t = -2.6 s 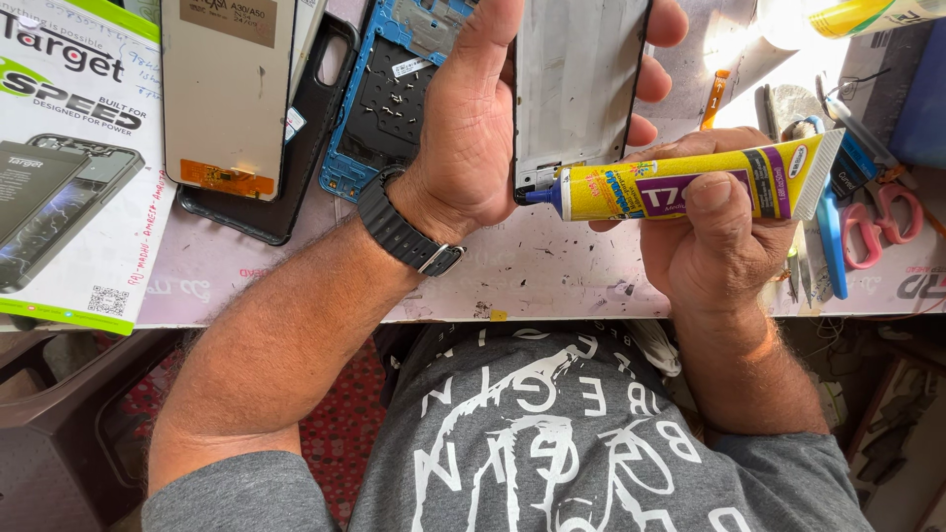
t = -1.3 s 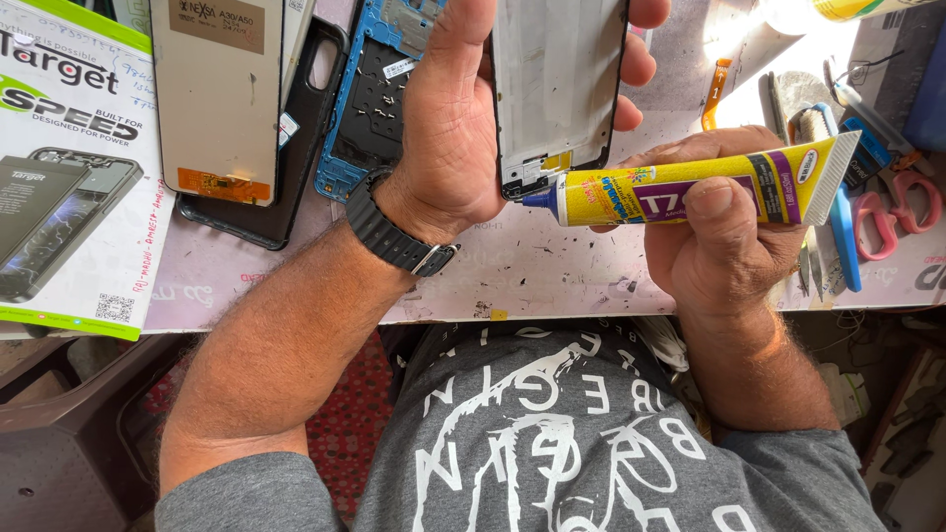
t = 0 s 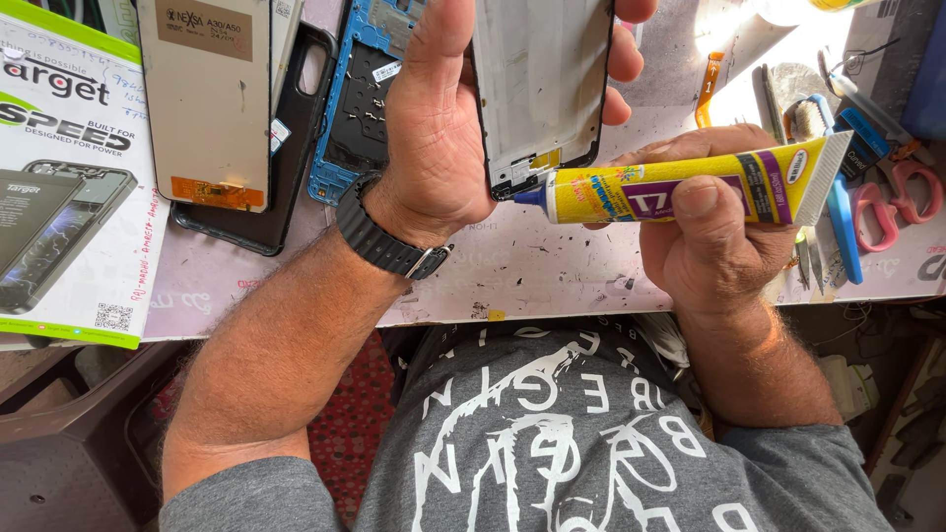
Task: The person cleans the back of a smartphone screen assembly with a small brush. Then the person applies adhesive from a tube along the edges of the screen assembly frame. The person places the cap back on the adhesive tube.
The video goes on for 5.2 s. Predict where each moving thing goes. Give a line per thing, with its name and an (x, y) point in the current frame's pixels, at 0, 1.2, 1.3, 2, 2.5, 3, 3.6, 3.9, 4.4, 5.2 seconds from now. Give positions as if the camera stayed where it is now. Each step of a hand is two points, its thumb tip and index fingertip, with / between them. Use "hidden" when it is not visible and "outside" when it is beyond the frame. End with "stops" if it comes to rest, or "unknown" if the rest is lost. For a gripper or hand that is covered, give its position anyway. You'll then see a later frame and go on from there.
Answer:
black and silver phone frame: (544, 62) (534, 59) (533, 59) (529, 55) (523, 55) (521, 55) (518, 51) (515, 48) (496, 41) (493, 44)
yellow adhesive tube: (687, 189) (694, 184) (689, 185) (691, 182) (689, 182) (688, 183) (685, 181) (693, 176) (712, 183) (687, 186)
left hand: (446, 10)/(593, 33) (433, 16)/(586, 37) (431, 14)/(586, 36) (422, 4)/(589, 31) (415, 8)/(588, 18) (411, 14)/(582, 34) outside/(583, 22) (405, 11)/(564, 35) (393, 44)/(542, 33) (404, 62)/(557, 18)
right hand: (705, 186)/(676, 164) (712, 186)/(677, 166) (711, 178)/(679, 161) (718, 179)/(683, 156) (709, 184)/(674, 164) (712, 181)/(679, 162) (708, 181)/(677, 160) (718, 169)/(680, 152) (712, 186)/(699, 165) (683, 191)/(675, 166)

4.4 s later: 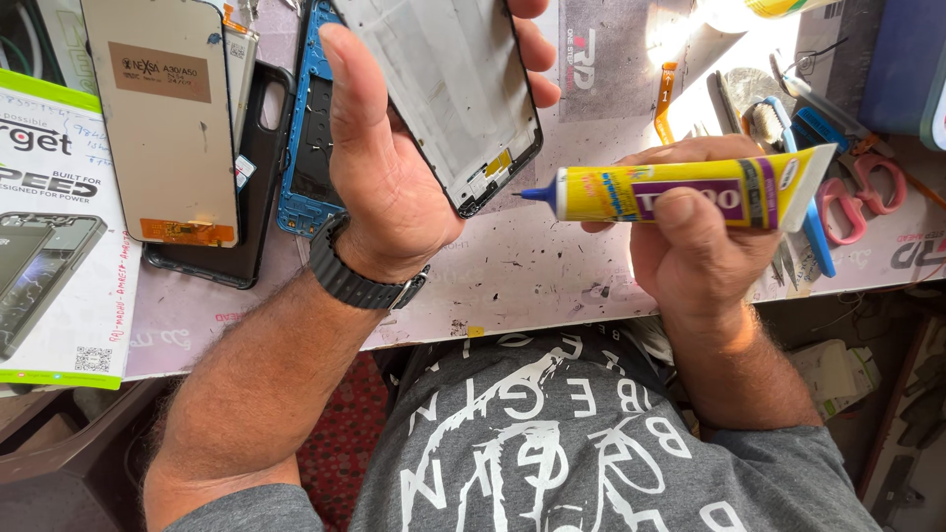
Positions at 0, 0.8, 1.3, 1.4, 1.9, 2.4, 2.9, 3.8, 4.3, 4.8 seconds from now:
yellow adhesive tube: (683, 192) (659, 196) (658, 195) (664, 190) (658, 195) (651, 198) (662, 189) (670, 185) (666, 190) (697, 178)
left hand: (335, 81)/(498, 51) (345, 101)/(512, 36) (347, 98)/(511, 36) (347, 98)/(511, 36) (346, 100)/(509, 38) (345, 95)/(504, 42) (343, 103)/(509, 35) (346, 100)/(512, 32) stops
right hand: (682, 196)/(670, 173) (654, 202)/(646, 175) (653, 201)/(645, 175) (656, 198)/(649, 172) (650, 189)/(644, 157) (638, 187)/(632, 157) (656, 191)/(648, 167) (662, 179)/(654, 157) (660, 195)/(652, 169) (683, 178)/(676, 160)

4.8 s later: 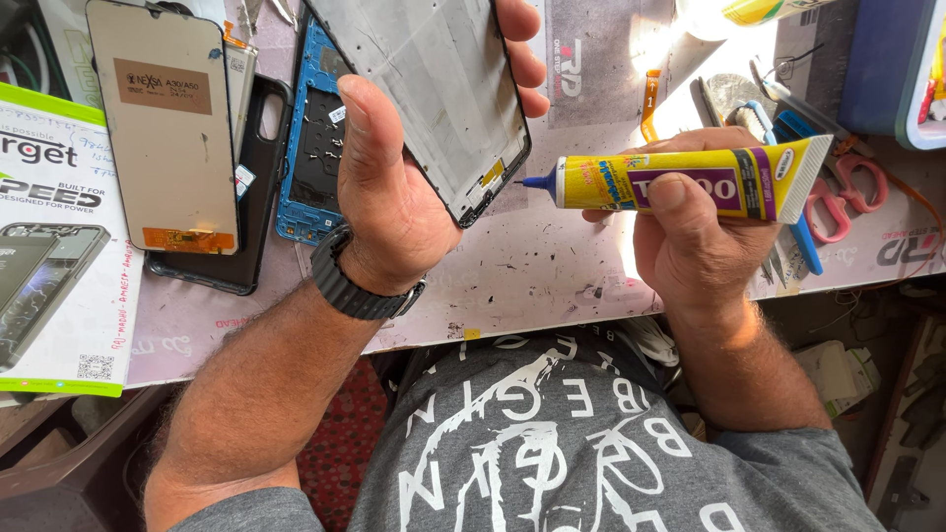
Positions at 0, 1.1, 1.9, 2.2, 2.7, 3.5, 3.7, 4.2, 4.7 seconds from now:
yellow adhesive tube: (680, 182) (657, 183) (662, 180) (658, 183) (670, 174) (671, 172) (675, 167) stops
right hand: (667, 182)/(660, 164) (650, 182)/(644, 161) (656, 179)/(652, 160) (653, 176)/(646, 156) (665, 173)/(658, 153) (669, 166)/(663, 148) stops

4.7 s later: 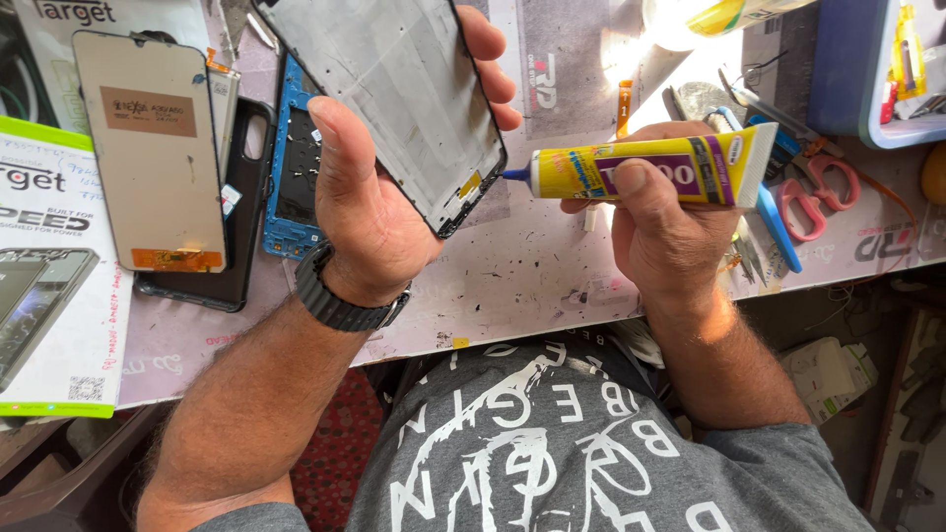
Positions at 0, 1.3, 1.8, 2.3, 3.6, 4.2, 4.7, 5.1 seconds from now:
black and silver phone frame: (389, 92) (393, 85) (400, 79) (400, 79) (407, 61) (407, 65) (408, 69) (404, 73)
yellow adhesive tube: (641, 170) (652, 164) (660, 163) (655, 168) (655, 147) (642, 168) (638, 160) (635, 176)
left hand: (307, 131)/(462, 53) (317, 126)/(460, 46) (317, 95)/(458, 40) (320, 88)/(450, 23) (325, 69)/(464, 12) (325, 68)/(458, 14) (325, 66)/(462, 30) (322, 64)/(450, 18)
right hand: (637, 171)/(633, 154) (640, 142)/(636, 121) (651, 162)/(652, 143) (640, 164)/(643, 145) (635, 142)/(647, 114) (621, 163)/(638, 142) (609, 154)/(630, 139) (604, 170)/(630, 143)

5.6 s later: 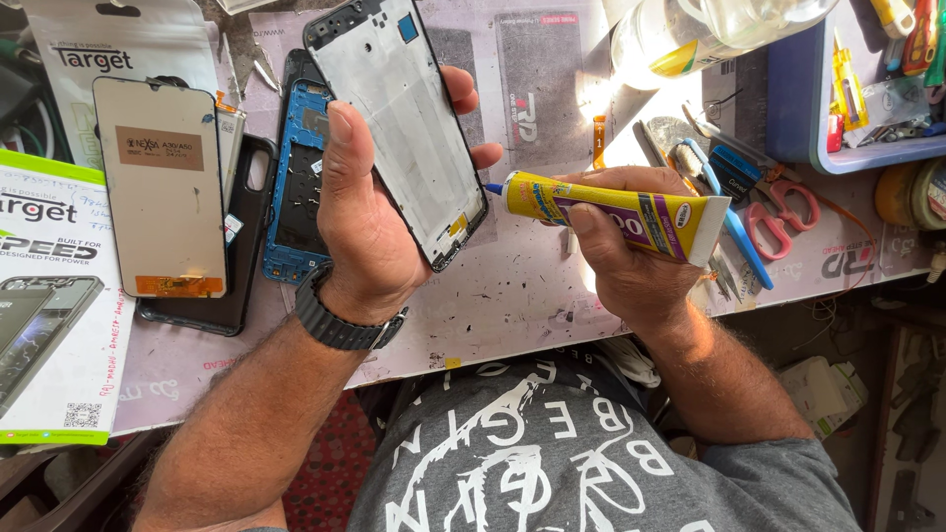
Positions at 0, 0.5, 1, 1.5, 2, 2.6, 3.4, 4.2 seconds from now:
black and silver phone frame: (396, 129) (403, 129) (405, 129) (404, 127) (407, 129) (408, 132) (412, 132) (417, 136)
yellow adhesive tube: (606, 211) (602, 201) (598, 197) (596, 203) (595, 200) (592, 192) (595, 183) (595, 160)
left hand: (326, 118)/(436, 78) (333, 117)/(433, 77) (340, 120)/(432, 76) (343, 123)/(427, 79) (343, 123)/(433, 87) (343, 119)/(434, 88) (347, 118)/(438, 84) (352, 115)/(434, 72)
right hand: (583, 209)/(602, 184) (574, 196)/(594, 179) (570, 195)/(590, 168) (569, 197)/(585, 172) (568, 193)/(585, 167) (564, 186)/(580, 163) (562, 177)/(582, 154) (564, 154)/(580, 139)

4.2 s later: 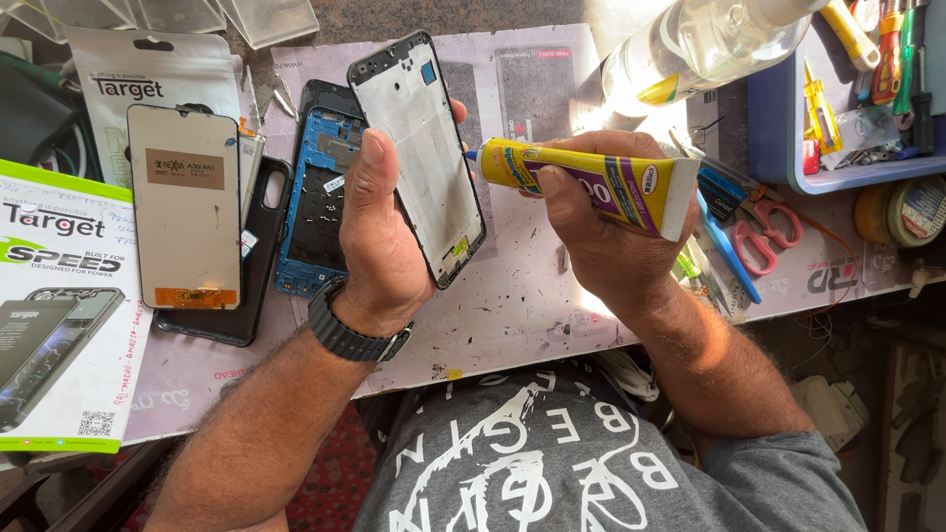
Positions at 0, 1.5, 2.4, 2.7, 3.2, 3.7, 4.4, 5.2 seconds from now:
black and silver phone frame: (420, 158) (418, 157) (421, 160) (421, 161) (426, 166) (426, 166) (429, 171) (431, 176)
yellow adhesive tube: (581, 179) (575, 167) (579, 160) (582, 150) (590, 150) (588, 158) (589, 160) (587, 138)
left hand: (363, 139)/(435, 103) (363, 134)/(442, 100) (362, 132)/(442, 102) (359, 129)/(447, 106) (365, 126)/(457, 113) stops
right hand: (553, 173)/(567, 160) (547, 160)/(563, 144) (548, 153)/(566, 133) (550, 146)/(569, 122) (559, 142)/(574, 119) (557, 148)/(570, 127) (557, 149)/(571, 130) (555, 122)/(566, 106)

